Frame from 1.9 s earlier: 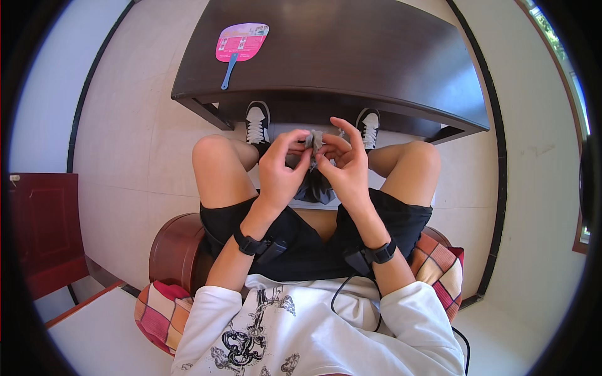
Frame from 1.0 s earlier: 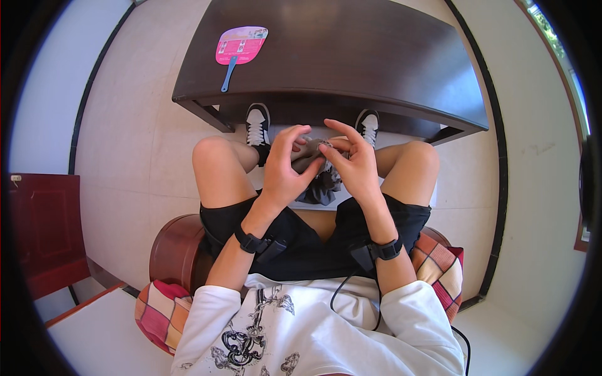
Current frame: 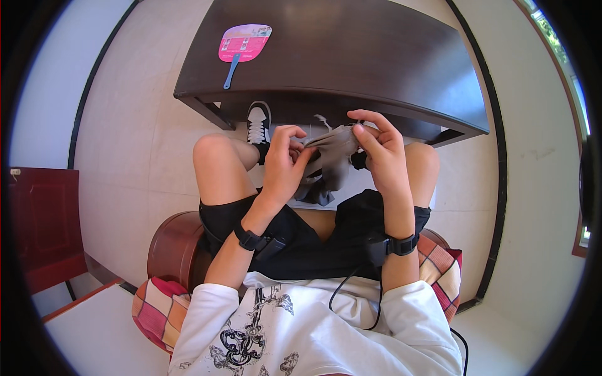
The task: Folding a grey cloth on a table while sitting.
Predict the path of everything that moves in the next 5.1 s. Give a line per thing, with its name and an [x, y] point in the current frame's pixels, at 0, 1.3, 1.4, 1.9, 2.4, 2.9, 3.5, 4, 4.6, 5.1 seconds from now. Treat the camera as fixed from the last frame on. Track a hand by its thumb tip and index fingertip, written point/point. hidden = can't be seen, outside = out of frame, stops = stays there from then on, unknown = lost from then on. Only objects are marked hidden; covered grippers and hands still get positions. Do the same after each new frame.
grey cloth: [326, 162] [322, 170] [321, 173] [332, 177] [340, 173] [366, 161] [360, 147] [371, 132] [370, 131] [392, 155]
left hand: [312, 147]/[304, 135] [331, 170]/[327, 148] [335, 181]/[333, 159] [329, 187]/[329, 174] [321, 181]/[325, 170] [324, 182]/[322, 173] [338, 169]/[337, 149] [317, 161]/[317, 148] [295, 140]/[298, 136] [311, 169]/[319, 153]
right hand: [355, 129]/[349, 114] [344, 148]/[339, 132] [342, 156]/[335, 139] [360, 174]/[351, 156] [384, 163]/[377, 143] [429, 121]/[429, 102] [405, 89]/[406, 69] [459, 70]/[458, 52] [496, 73]/[498, 59] [532, 89]/[536, 80]

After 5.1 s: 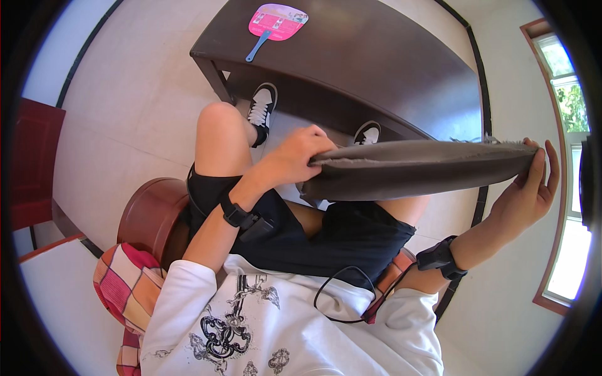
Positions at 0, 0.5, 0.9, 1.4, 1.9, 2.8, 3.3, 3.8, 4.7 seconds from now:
grey cloth: [409, 170] [415, 162] [409, 153] [414, 166] [410, 159] [441, 167] [412, 153] [400, 153] [343, 163]
left hand: [319, 164]/[331, 150] [321, 160]/[338, 140] [307, 130]/[310, 107] [305, 173]/[313, 153] [310, 146]/[311, 141] [343, 155]/[343, 141] [304, 106]/[303, 100] [274, 90]/[278, 85] [310, 133]/[308, 118]
right hand: [541, 150]/[545, 144] [549, 167]/[554, 155] [554, 177]/[558, 163] [561, 164]/[565, 149] [557, 149]/[559, 142] [580, 201]/[580, 195] unknown

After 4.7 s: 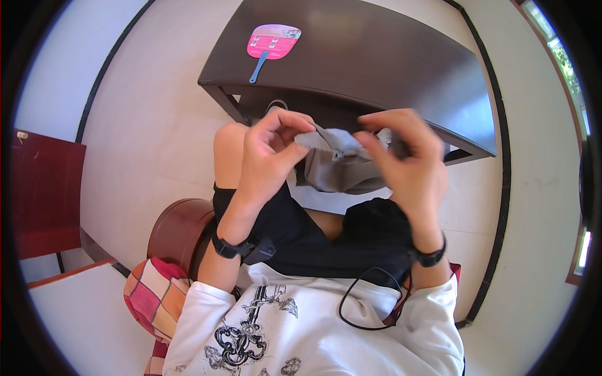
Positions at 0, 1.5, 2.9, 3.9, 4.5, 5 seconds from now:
grey cloth: [340, 162] [342, 182] [332, 173] [327, 180] [327, 181] [356, 134]
left hand: [308, 139]/[304, 126] [323, 162]/[334, 156] [311, 154]/[306, 143] [317, 164]/[317, 141] [307, 157]/[309, 144] [200, 70]/[197, 65]
right hand: [368, 136]/[375, 119] [350, 144]/[343, 144] [334, 162]/[341, 140] [336, 154]/[337, 144] [339, 156]/[338, 147] [512, 110]/[502, 110]

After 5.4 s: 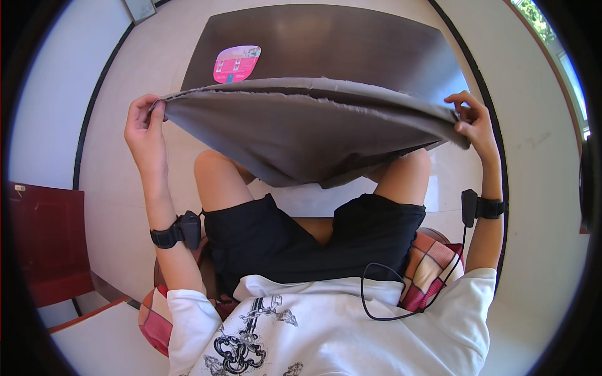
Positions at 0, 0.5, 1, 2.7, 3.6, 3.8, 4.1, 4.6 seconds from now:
grey cloth: [315, 132] [311, 140] [321, 131] [326, 73] [337, 99] [331, 76] [321, 48] [334, 49]
left hand: [161, 100]/[158, 97] [156, 110]/[154, 106] [148, 118]/[146, 114] [107, 47]/[106, 40] [140, 99]/[140, 97] [146, 58]/[151, 57] outside [291, 85]/[287, 67]
right hand: [456, 122]/[453, 100] [436, 161]/[426, 130] [444, 123]/[448, 119] [509, 32]/[504, 25] [499, 99]/[492, 89] [496, 55]/[489, 53] outside [364, 77]/[373, 69]

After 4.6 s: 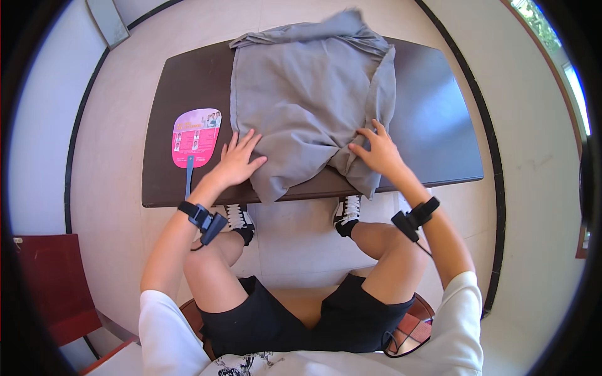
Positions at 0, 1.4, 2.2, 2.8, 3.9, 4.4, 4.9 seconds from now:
grey cloth: [312, 105] [310, 94] [313, 129] [313, 137] [321, 172] [320, 184] [321, 149]
left hand: [262, 160]/[255, 133] [173, 136]/[174, 135] [195, 178]/[192, 175] [195, 194]/[190, 176] [170, 201]/[168, 199] [218, 268]/[216, 262] [259, 233]/[261, 221]
right hand: [352, 144]/[362, 128] [435, 146]/[434, 141] [428, 154]/[422, 145] [430, 191]/[433, 173] [476, 184]/[476, 182] [431, 222]/[435, 217] [416, 210]/[418, 208]

